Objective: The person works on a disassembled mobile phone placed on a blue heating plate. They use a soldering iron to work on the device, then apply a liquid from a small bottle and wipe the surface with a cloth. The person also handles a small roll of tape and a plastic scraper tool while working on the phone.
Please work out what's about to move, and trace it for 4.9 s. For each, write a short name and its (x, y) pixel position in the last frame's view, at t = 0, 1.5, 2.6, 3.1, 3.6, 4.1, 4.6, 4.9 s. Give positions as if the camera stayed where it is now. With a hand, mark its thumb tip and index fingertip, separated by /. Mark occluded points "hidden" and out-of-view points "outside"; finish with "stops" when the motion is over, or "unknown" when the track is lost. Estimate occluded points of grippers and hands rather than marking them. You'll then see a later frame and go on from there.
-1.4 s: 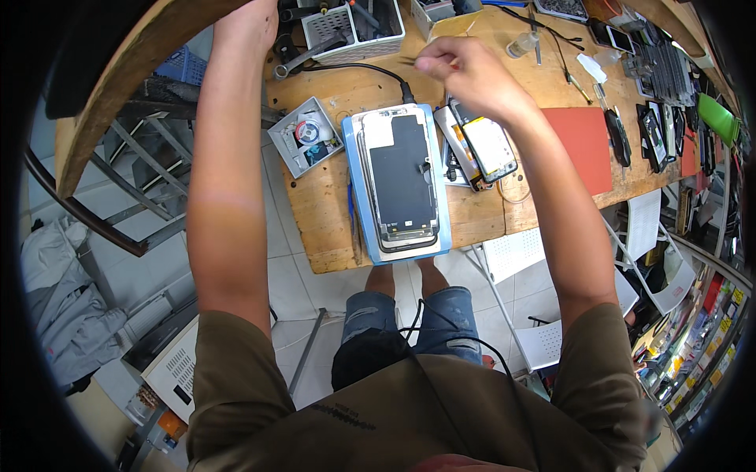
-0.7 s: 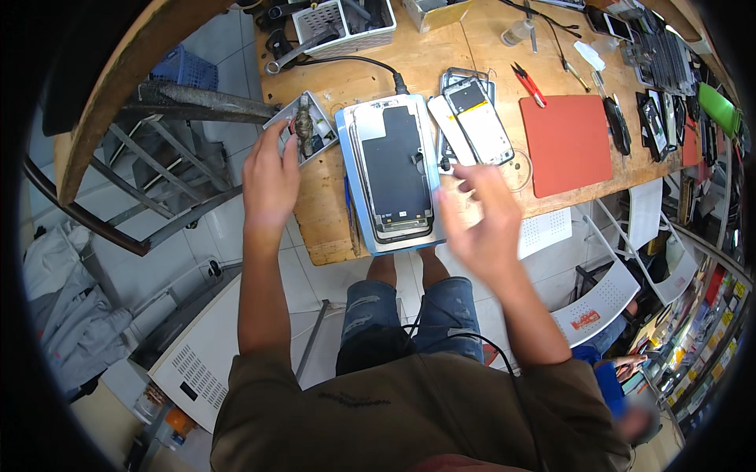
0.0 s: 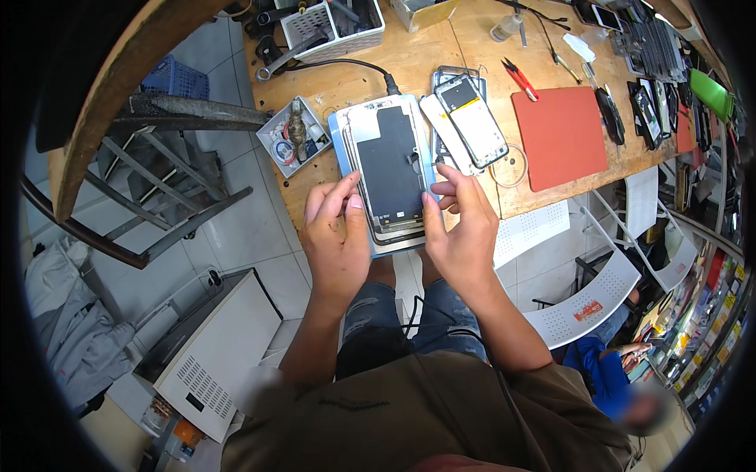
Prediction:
dark phone display panel: (389, 163) (479, 161) hidden hidden hidden (270, 256) (338, 205) (320, 210)
left hand: (355, 198)/(356, 174) (402, 169)/(392, 141) unknown
right hand: (427, 200)/(440, 169) (482, 192)/(471, 170) unknown

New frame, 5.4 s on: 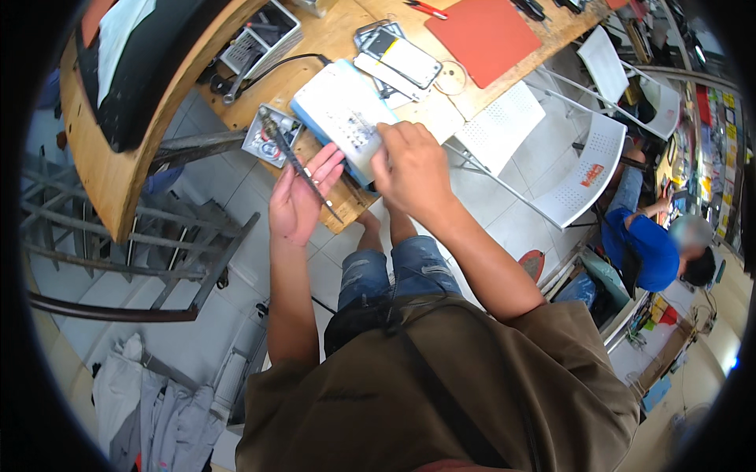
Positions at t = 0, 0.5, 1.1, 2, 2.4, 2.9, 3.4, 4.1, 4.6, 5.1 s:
dark phone display panel: (304, 172) (325, 169) (349, 136) (350, 131) (354, 129) (356, 129) (351, 132) (341, 125) stops
thin black phone bezel frame: (419, 121) (464, 121) (441, 108) stops
left hand: (287, 161)/(307, 153) (302, 153)/(311, 143) (326, 134)/(329, 129) (325, 144)/(324, 137) (324, 137)/(324, 130) (334, 138)/(311, 121) (328, 144)/(300, 129) (297, 108)/(293, 101) (298, 104)/(295, 99) (298, 103)/(296, 95)
right hand: (382, 150)/(390, 124) (446, 138)/(446, 137) (400, 133)/(401, 122) (387, 138)/(387, 125) (390, 132)/(387, 121) (390, 135)/(391, 120) (391, 139)/(390, 124) (353, 159)/(356, 109) stops

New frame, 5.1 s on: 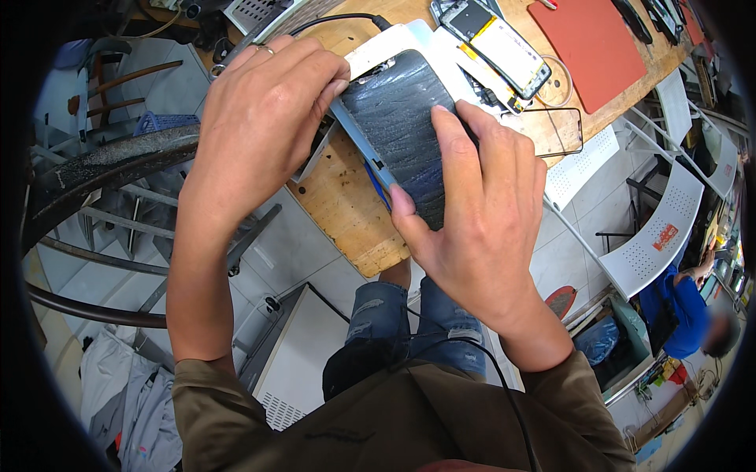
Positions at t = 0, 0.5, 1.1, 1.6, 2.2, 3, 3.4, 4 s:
small clear needle-tip bottle: hidden hidden hidden hidden outside (478, 175) (473, 174) (485, 166)
left hand: (334, 85)/(333, 71) (332, 83)/(334, 70) (334, 82)/(335, 71) (299, 77)/(296, 82) (315, 234)/(315, 236) (332, 96)/(325, 83) (332, 93)/(325, 84) (337, 95)/(326, 92)
right hand: (418, 194)/(443, 116) (417, 194)/(444, 120) (419, 194)/(445, 117) (412, 198)/(448, 115) outside (472, 194)/(476, 128) (465, 184)/(470, 126) (474, 178)/(481, 119)

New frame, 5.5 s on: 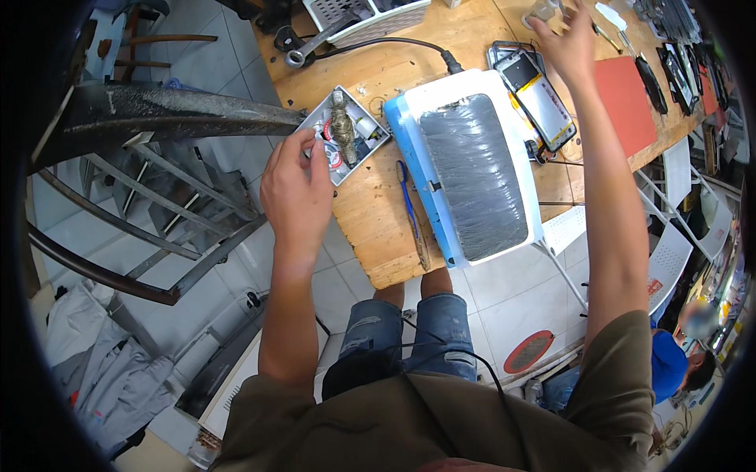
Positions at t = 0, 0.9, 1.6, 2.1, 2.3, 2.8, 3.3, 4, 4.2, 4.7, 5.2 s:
wire-wrapped stick tool: (341, 127) (337, 107) (304, 352) outside (521, 302) hidden hidden hidden hidden hidden hidden
left hand: (314, 146)/(307, 137) (327, 151)/(317, 128) (285, 334)/(285, 329) (358, 371)/(346, 358) (464, 363)/(443, 356) unknown
right hand: (545, 18)/outside (327, 133)/(351, 110) (321, 345)/(306, 318) (390, 455)/(388, 443) (505, 320)/(504, 287) unknown

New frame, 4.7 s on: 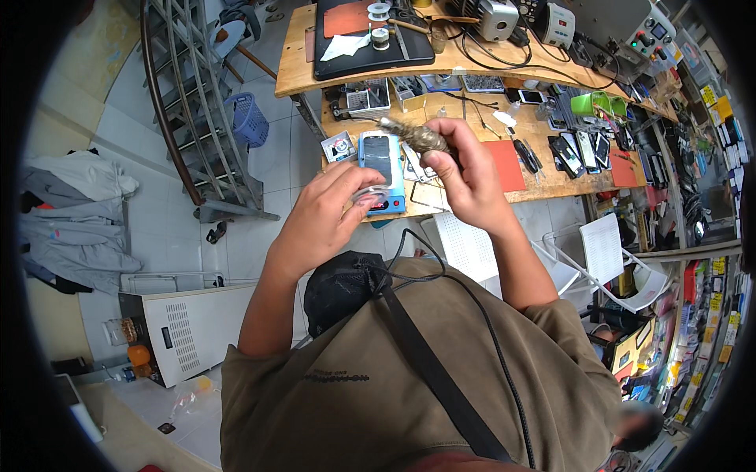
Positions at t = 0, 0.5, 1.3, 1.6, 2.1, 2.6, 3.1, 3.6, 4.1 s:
wire-wrapped stick tool: (421, 139) (413, 164) (410, 149) (407, 169) (376, 145) (354, 128) (371, 124) (383, 122) (392, 126)
small wire spool with blue and red label: (370, 195) (376, 211) (399, 207) (404, 202) (368, 172) (377, 177) stops
left hand: (369, 201)/(376, 181) (382, 204)/(387, 189) (400, 200)/(403, 195) (400, 198)/(402, 190) (366, 171)/(364, 157) (374, 174)/(370, 161) (393, 176)/(374, 164) stops
right hand: (425, 155)/(425, 132) (426, 176)/(416, 160) (420, 169)/(423, 159) (412, 179)/(415, 167) (372, 119)/(369, 107) (355, 132)/(353, 126) (365, 131)/(362, 121) (382, 132)/(379, 123) (391, 136)/(389, 126)

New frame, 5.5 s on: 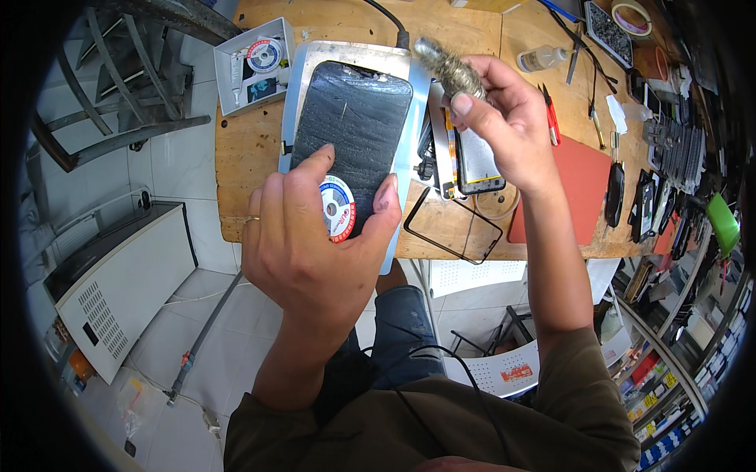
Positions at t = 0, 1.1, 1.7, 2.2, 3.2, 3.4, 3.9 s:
dark phone display panel: (350, 144) (350, 144) (350, 144) (350, 144) (401, 122) (400, 121) (406, 120)
wire-wrapped stick tool: (454, 73) (375, 1) (310, 8) (341, 2) outside outside outside
small wire spool with blue and red label: (334, 209) (338, 210) (337, 209) (268, 150) (260, 154) (232, 134) (268, 105)
left hand: (380, 185)/(329, 161) (375, 187)/(335, 159) (343, 174)/(335, 162) (304, 105)/(286, 114) (294, 122)/(280, 128) (264, 91)/(261, 103) (323, 77)/(313, 89)
right hand: (450, 101)/(443, 73) (358, 18)/outside (308, 28)/(314, 4) (338, 23)/outside (287, 19)/(292, 2) (293, 14)/outside outside

